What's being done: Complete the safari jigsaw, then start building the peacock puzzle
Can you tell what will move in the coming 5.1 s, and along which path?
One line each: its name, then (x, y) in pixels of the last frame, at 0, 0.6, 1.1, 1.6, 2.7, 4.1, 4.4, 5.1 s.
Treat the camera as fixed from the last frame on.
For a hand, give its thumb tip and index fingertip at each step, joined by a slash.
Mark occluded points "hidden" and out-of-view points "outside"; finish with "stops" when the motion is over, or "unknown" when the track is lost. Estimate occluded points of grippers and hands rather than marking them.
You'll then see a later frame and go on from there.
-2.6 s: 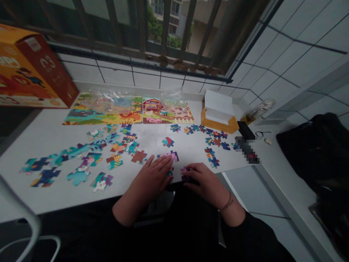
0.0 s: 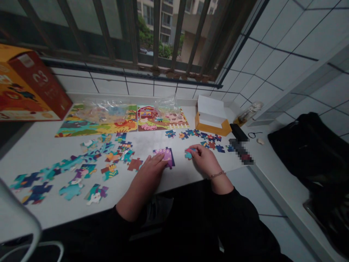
red and teal puzzle piece: (190, 153) (183, 154) stops
blue patterned puzzle piece: (171, 134) (171, 134) (171, 134) (171, 134) (169, 136) (156, 144) stops
left hand: (157, 169)/(168, 164) (162, 169)/(167, 163) (162, 170)/(167, 163) (165, 174)/(168, 168) (164, 173)/(167, 163) stops
right hand: (189, 151)/(189, 150) (184, 152)/(181, 150) (208, 168)/(207, 163) (191, 145)/(188, 143) (169, 140)/(169, 136) (159, 147)/(154, 142) (158, 148)/(154, 143) (180, 146)/(178, 145)

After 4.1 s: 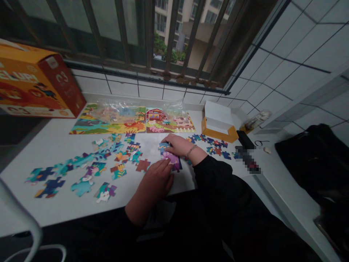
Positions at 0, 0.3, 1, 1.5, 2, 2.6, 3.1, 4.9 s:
dark blue corner puzzle piece: (237, 155) (237, 155) (237, 155) (236, 156) (237, 155) (175, 146) stops
left hand: (171, 175)/(175, 167) (171, 175)/(175, 167) (170, 173)/(173, 165) (171, 173)/(173, 165) (171, 173)/(174, 166) (171, 173)/(174, 167) (170, 174)/(174, 168) (147, 177)/(149, 172)
right hand: (166, 149)/(161, 144) (166, 150)/(162, 145) (188, 149)/(186, 149) (233, 156)/(234, 157) (234, 157)/(238, 155) (178, 152)/(173, 148) (176, 153)/(171, 153) unknown

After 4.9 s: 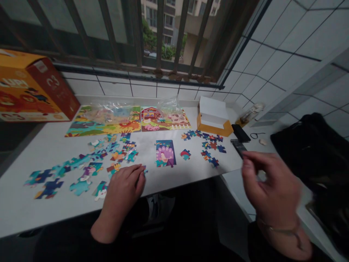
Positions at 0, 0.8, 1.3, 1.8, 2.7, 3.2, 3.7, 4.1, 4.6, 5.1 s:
left hand: (143, 174)/(145, 169) (143, 182)/(148, 176) (72, 196)/(74, 190) (101, 203)/(105, 189) (53, 181)/(61, 173) (91, 175)/(88, 165) (95, 169)/(90, 168) (98, 172)/(98, 168) (103, 171)/(104, 166) (128, 141)/(120, 140)

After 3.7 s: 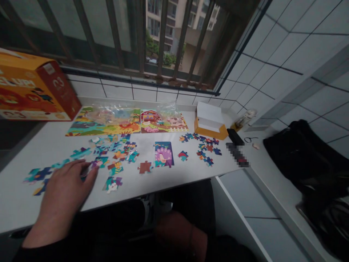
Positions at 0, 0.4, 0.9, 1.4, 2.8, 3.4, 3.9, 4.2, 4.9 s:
purple and green puzzle piece: (125, 137) (125, 137) (125, 137) (126, 138) (172, 173) (169, 172) (170, 172) (170, 173) (171, 170)
left hand: (96, 167)/(90, 167) (99, 170)/(98, 167) (104, 169)/(105, 165) (128, 142)/(120, 141) (163, 171)/(162, 175) (164, 176)/(168, 170) (166, 178)/(170, 168) (166, 179)/(170, 168) (167, 178)/(168, 165)
right hand: (158, 233)/(162, 231) (191, 171)/(190, 175) (182, 161)/(182, 165) (181, 161)/(182, 166) (175, 182)/(172, 179) (172, 179)/(170, 178) (173, 178)/(171, 175) (173, 180)/(171, 175) (172, 174)/(170, 169)

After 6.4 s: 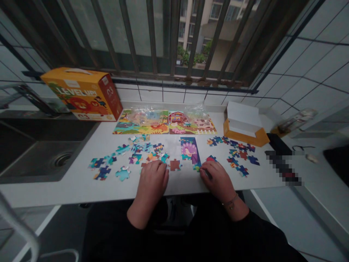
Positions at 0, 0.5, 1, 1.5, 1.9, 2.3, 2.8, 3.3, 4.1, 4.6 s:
teal puzzle piece: (123, 149) (123, 149) (123, 149) (123, 149) (123, 149) (123, 149) (121, 148) (188, 170) (189, 165) (189, 165)
left hand: (166, 170)/(166, 169) (155, 184)/(152, 189) (138, 170)/(140, 168) (132, 160)/(131, 155) (148, 172)/(148, 167) (121, 164)/(119, 158) (122, 151)/(117, 144) (185, 174)/(187, 169) (184, 169)/(191, 166) (180, 176)/(183, 163)

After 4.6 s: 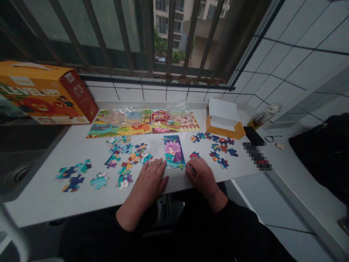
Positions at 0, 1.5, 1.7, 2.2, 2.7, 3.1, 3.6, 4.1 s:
teal leaf-patterned puzzle piece: (83, 166) (83, 166) (83, 166) (83, 166) (111, 167) (154, 174) (165, 173) (173, 173)
left hand: (164, 177)/(166, 163) (153, 180)/(157, 167) (100, 175)/(103, 163) (87, 173)/(82, 158) (107, 167)/(101, 168) (153, 179)/(147, 182) (164, 177)/(158, 177) (173, 178)/(167, 177)

